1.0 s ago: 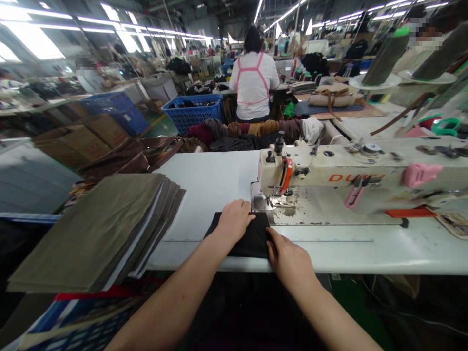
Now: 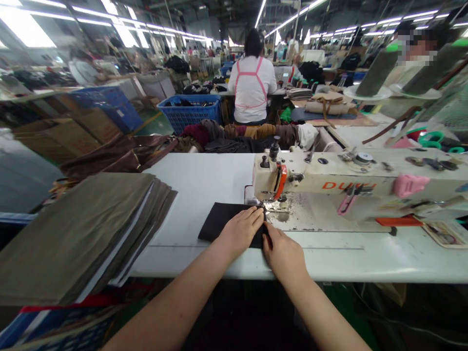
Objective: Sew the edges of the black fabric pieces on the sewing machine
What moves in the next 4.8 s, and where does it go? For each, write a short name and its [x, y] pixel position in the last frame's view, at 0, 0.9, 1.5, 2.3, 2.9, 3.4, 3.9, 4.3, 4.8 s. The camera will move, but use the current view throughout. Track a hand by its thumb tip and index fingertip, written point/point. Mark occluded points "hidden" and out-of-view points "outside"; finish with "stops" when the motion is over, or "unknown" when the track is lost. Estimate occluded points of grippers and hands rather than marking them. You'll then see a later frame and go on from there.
folded black fabric piece: [234, 224] [234, 220] [235, 209] [235, 193] [236, 189] [235, 190] [228, 232] [232, 239] [238, 234]
left hand: [256, 226]/[264, 216] [255, 223]/[263, 213] [255, 238]/[263, 229] [252, 217]/[261, 208] [256, 210]/[264, 205] [227, 200]/[241, 190] [228, 219]/[227, 217] [227, 228]/[229, 218] [238, 236]/[233, 213]
right hand: [267, 236]/[266, 222] [268, 235]/[266, 223] [268, 233]/[265, 223] [269, 230]/[266, 215] [271, 231]/[266, 216] [272, 231]/[266, 217] [270, 230]/[271, 222] [268, 237]/[266, 237] [268, 244]/[271, 250]

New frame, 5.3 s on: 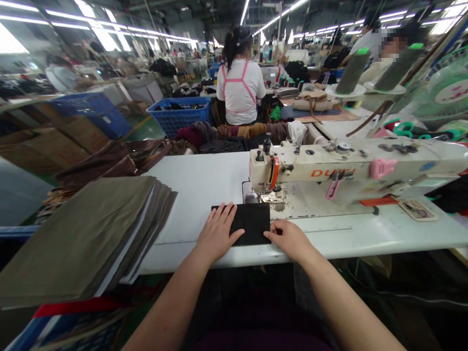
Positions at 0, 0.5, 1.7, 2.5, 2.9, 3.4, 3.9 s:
folded black fabric piece: [240, 224] [240, 225] [236, 226] [236, 224] [236, 221] [235, 209] [235, 195]
left hand: [241, 229]/[237, 207] [241, 231]/[242, 211] [257, 217]/[263, 207] [257, 216]/[263, 206] [256, 217]/[262, 208] [256, 225]/[261, 218] [252, 210]/[259, 204]
right hand: [267, 232]/[275, 238] [268, 235]/[274, 239] [266, 230]/[271, 229] [266, 229]/[263, 218] [266, 227]/[263, 215] [266, 221]/[263, 210] [268, 221]/[265, 210]

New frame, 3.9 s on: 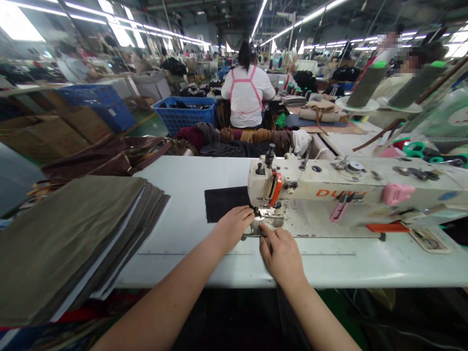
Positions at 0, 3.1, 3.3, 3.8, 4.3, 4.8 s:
folded black fabric piece: [232, 204] [194, 181] stops
olive and black two-sided fabric piece: [66, 243] [73, 216] [176, 230] [223, 252] [228, 245] [226, 241]
left hand: [248, 224]/[256, 217] [72, 214]/[79, 213] [174, 234]/[174, 234] [179, 267]/[204, 253] [198, 237]/[199, 233] [241, 226]/[238, 226]
right hand: [264, 239]/[262, 225] [238, 250]/[232, 233] [222, 249]/[204, 229] [254, 260]/[241, 255] [254, 253]/[256, 266] [257, 255]/[258, 241]

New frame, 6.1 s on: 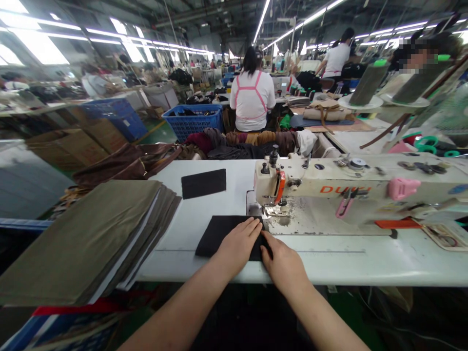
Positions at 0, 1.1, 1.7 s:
olive and black two-sided fabric piece: [232, 237] [236, 227] [237, 217]
left hand: [252, 238]/[263, 226] [258, 229]/[267, 219] [258, 240]/[265, 233]
right hand: [266, 247]/[263, 232] [270, 242]/[268, 228] [269, 238]/[267, 225]

